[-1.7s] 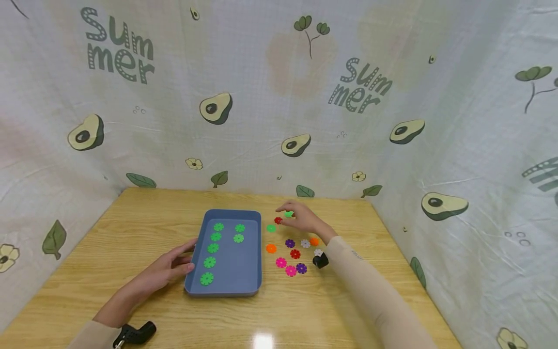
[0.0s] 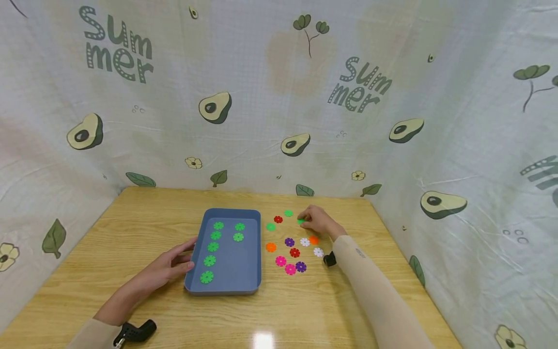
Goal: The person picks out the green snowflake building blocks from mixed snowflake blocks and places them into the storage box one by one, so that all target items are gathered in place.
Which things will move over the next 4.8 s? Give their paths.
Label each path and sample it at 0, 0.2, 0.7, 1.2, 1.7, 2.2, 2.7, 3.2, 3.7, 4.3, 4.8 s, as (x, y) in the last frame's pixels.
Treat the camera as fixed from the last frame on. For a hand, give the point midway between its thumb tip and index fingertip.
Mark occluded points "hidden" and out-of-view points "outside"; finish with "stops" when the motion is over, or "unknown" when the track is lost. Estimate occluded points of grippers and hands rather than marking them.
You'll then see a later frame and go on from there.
green snowflake block: (301, 221) (301, 221) (301, 225) (286, 227) (253, 238) (238, 247) stops
right hand: (301, 223) (301, 224) (300, 230) (286, 231) (252, 244) (235, 253) (231, 256) (231, 257) (240, 245) (271, 225) (269, 231)

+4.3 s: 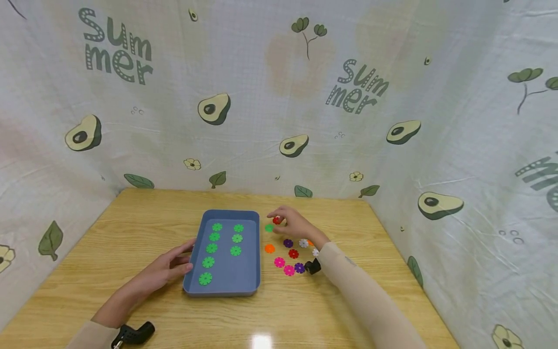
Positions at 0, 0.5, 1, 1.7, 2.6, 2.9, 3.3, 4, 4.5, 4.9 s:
green snowflake block: (269, 228) (269, 228) (270, 231) (270, 232) (251, 247) (244, 256) (237, 262) stops
right hand: (270, 226) (267, 231) (268, 234) (270, 236) (250, 254) (243, 262) (234, 269) (229, 271) (230, 270) (253, 243)

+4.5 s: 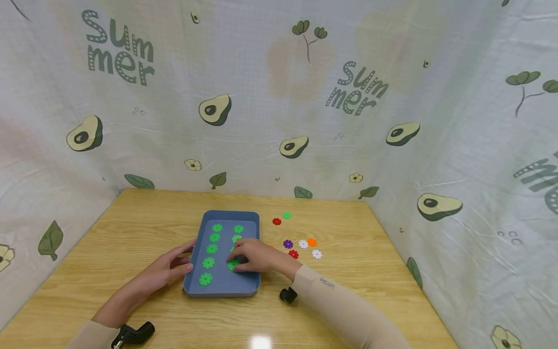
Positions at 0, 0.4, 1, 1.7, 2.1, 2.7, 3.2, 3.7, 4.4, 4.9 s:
green snowflake block: (287, 215) (287, 215) (287, 215) (289, 219) (290, 221) (288, 225) (273, 229) (250, 253) (236, 278) (232, 282)
right hand: (230, 270) (254, 243) (284, 221) (286, 224) (288, 226) (287, 228) (271, 234) (248, 261) (231, 286) (228, 290)

